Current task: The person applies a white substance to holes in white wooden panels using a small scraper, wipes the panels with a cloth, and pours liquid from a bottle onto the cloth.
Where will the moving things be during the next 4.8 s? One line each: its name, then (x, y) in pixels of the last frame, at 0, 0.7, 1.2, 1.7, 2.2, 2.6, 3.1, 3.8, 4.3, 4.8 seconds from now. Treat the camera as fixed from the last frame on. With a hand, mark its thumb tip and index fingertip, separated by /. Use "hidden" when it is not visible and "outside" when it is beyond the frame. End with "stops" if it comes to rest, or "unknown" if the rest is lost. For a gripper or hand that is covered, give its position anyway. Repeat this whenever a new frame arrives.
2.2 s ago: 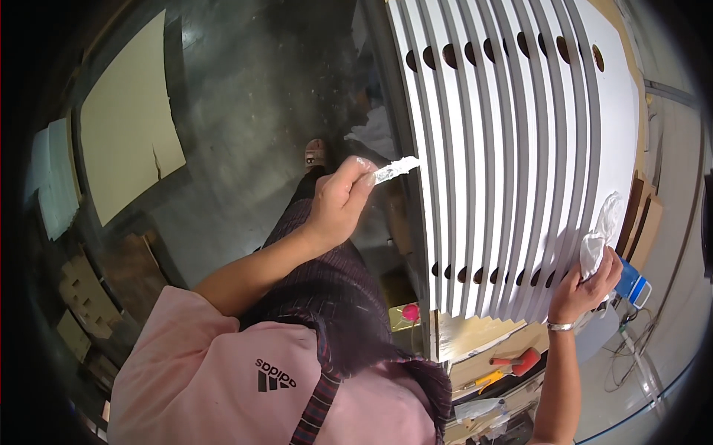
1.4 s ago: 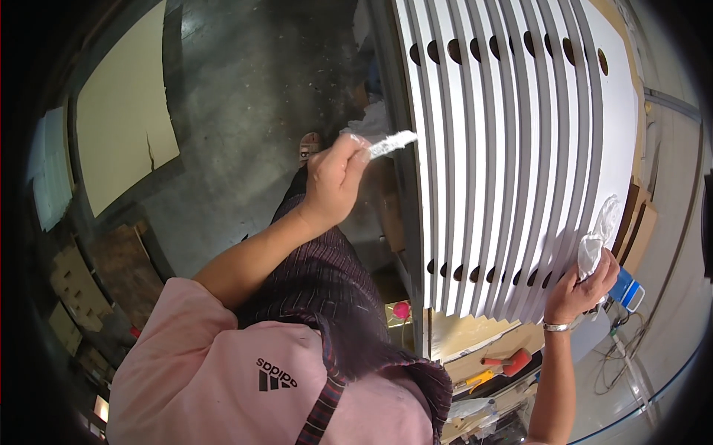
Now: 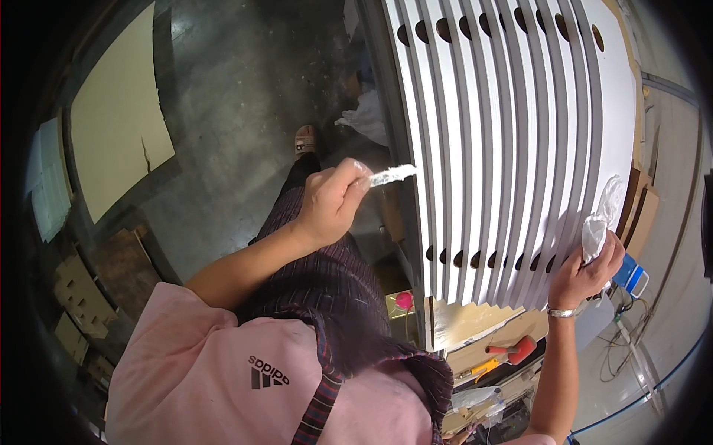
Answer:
small putty-covered scraper: (388, 176) (389, 172) (383, 142) (381, 137) (372, 142) (376, 143) (382, 140) (382, 152) (387, 176) (384, 185)
left hand: (365, 174)/(363, 175) (367, 172)/(367, 176) (361, 147)/(362, 155) (360, 146)/(362, 154) (349, 146)/(354, 136) (351, 146)/(361, 135) (355, 147)/(364, 134) (355, 155)/(368, 144) (361, 180)/(371, 170) (360, 188)/(370, 179)
right hand: (586, 254)/(605, 227) (587, 248)/(606, 225) (587, 242)/(606, 223) (588, 240)/(606, 221) (585, 238)/(604, 221) (584, 240)/(606, 222) (588, 244)/(607, 222) (588, 242)/(607, 222) stops

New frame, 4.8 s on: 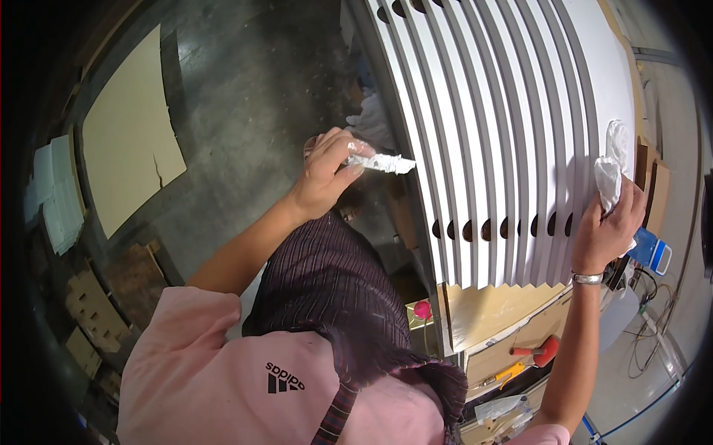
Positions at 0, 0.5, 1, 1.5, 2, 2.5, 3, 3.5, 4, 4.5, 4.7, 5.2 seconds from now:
small putty-covered scraper: (383, 162) (377, 142) (384, 167) (397, 177) (407, 243) (409, 259) (405, 243) (417, 276) (404, 231) (329, 155) (273, 106) (306, 43)
white wiping cloth: (609, 174) (609, 172) (610, 171) (611, 170) (611, 166) (608, 164) (609, 162) (608, 162) (607, 161) (517, 172) (422, 209) (423, 271)
left hand: (359, 167)/(368, 157) (356, 151)/(363, 136) (360, 170)/(368, 157) (375, 190)/(384, 181) (388, 245)/(399, 238) (391, 254)/(398, 248) (383, 245)/(392, 236) (398, 275)/(408, 270) (380, 235)/(391, 226) (306, 181)/(311, 156) (253, 141)/(256, 109) (261, 78)/(279, 37)

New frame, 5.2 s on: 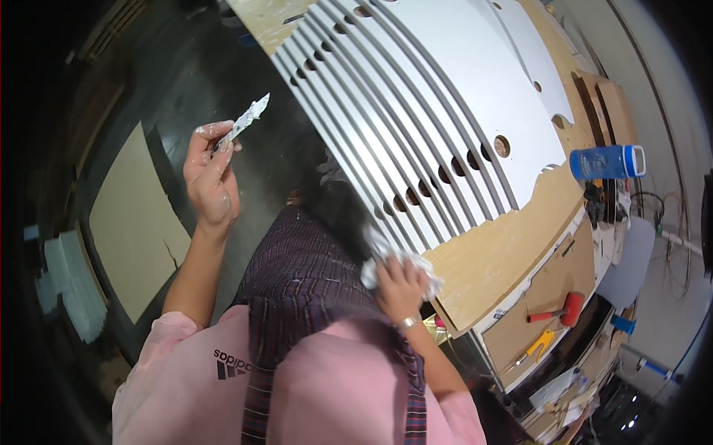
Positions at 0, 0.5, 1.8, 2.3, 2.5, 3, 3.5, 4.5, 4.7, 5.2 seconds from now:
small putty-covered scraper: (244, 121) (249, 39) outside outside outside outside (314, 6) (303, 11) (299, 20) (282, 16)
white wiping cloth: (392, 258) (475, 241) (462, 87) (457, 92) (456, 93) (456, 94) (459, 96) (464, 96) (466, 96) (423, 48)
left hand: (227, 145)/(230, 122) (229, 51)/(240, 37) (296, 4)/outside (318, 1)/outside (317, 2)/outside (309, 4)/outside (302, 11)/(306, 5) (291, 18)/(294, 10) (286, 26)/(289, 18) (270, 21)/(273, 17)
right hand: (388, 281)/(384, 259) (471, 231)/(484, 226) (457, 94)/(471, 68) (454, 88)/(470, 73) (456, 87)/(471, 74) (455, 90)/(471, 74) (456, 91)/(472, 74) (460, 92)/(474, 73) (460, 92)/(474, 75) (420, 50)/(422, 26)

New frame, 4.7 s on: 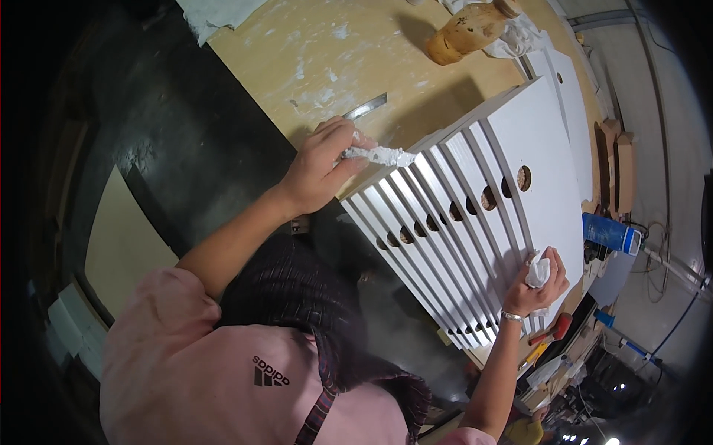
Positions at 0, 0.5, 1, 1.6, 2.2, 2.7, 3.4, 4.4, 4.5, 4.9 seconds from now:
small putty-covered scraper: (382, 156) (345, 130) (314, 169) (330, 204) (366, 171) (328, 3) outside hidden hidden hidden
white wiping cloth: (538, 270) (532, 259) (431, 153) (460, 263) (443, 291) (440, 293) (435, 294) (498, 338) (490, 354) (382, 114)
left hand: (360, 160)/(364, 146) (327, 140)/(328, 129) (300, 178)/(302, 167) (317, 209)/(317, 198) (350, 180)/(349, 167) (315, 15)/(313, 4) outside (476, 340)/(492, 341) (471, 361)/(484, 366) (382, 105)/(403, 86)
right hand: (533, 260)/(550, 247) (525, 247)/(537, 226) (449, 144)/(440, 146) (465, 251)/(467, 235) (446, 281)/(463, 276) (442, 282)/(461, 279) (436, 284)/(457, 282) (544, 310)/(546, 308) (544, 308)/(547, 306) (541, 291)/(543, 297)

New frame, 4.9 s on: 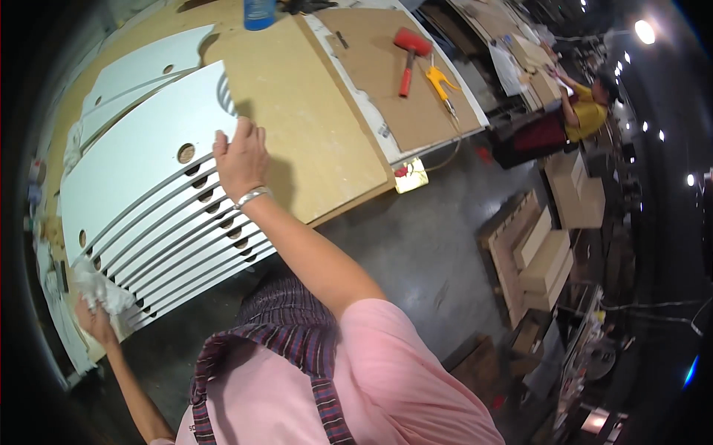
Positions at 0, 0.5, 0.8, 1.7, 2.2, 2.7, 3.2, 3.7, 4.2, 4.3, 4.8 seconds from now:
white wiping cloth: (104, 289) (88, 240) (145, 201) (210, 253) (234, 257) (158, 288) (219, 272) (160, 301) (152, 326) (135, 346) (85, 310)
left hand: (98, 291)/(89, 278) (94, 244)/(81, 249) (165, 197)/(154, 175) (240, 249)/(243, 237) (268, 284)/(273, 275) (197, 275)/(194, 263) (261, 273)/(270, 260) (182, 301)/(178, 285) (145, 323)/(142, 315) (123, 338)/(118, 330) (92, 307)/(81, 300)
right hand: (226, 134)/(245, 123) (248, 128)/(267, 115) (250, 127)/(266, 115) (248, 126)/(262, 114) (311, 135)/(293, 150) (313, 159)/(297, 171) (288, 192)/(287, 205) (303, 189)/(302, 204) (315, 181)/(313, 189) (310, 184)/(315, 188) (312, 182)/(311, 180)

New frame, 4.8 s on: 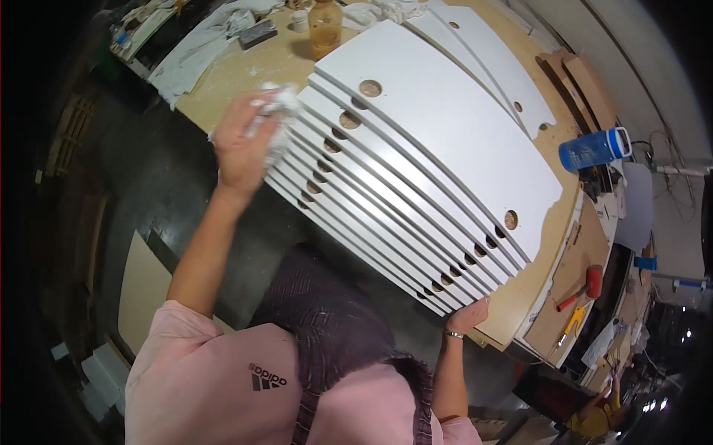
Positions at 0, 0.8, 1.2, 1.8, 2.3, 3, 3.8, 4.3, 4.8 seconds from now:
white wiping cloth: (273, 113) (298, 88) (262, 91) (341, 133) (267, 111) (257, 115) (290, 78) (290, 78) hidden
stack of white wooden panels: (418, 172) (407, 154) (408, 159) (444, 193) (406, 172) (412, 171) (412, 176) (423, 164) (420, 184)
amber plastic bottle: (324, 27) (324, 27) (324, 27) (324, 27) (324, 27) (324, 27) (319, 20) (328, 2) (328, 2)
left hand: (285, 127)/(287, 105) (298, 99)/(309, 71) (299, 124)/(303, 94) (318, 188)/(336, 180) (281, 146)/(285, 120) (292, 148)/(290, 132) (321, 44)/(312, 19) (300, 18)/(296, 14) (411, 78)/(396, 75)
right hand: (487, 295)/(484, 289) (543, 255)/(536, 257) (544, 260)/(537, 257) (544, 258)/(534, 256) (541, 264)/(533, 260) (537, 268)/(525, 269) (535, 266)/(522, 263) (555, 229)/(561, 226) (497, 141)/(493, 165)

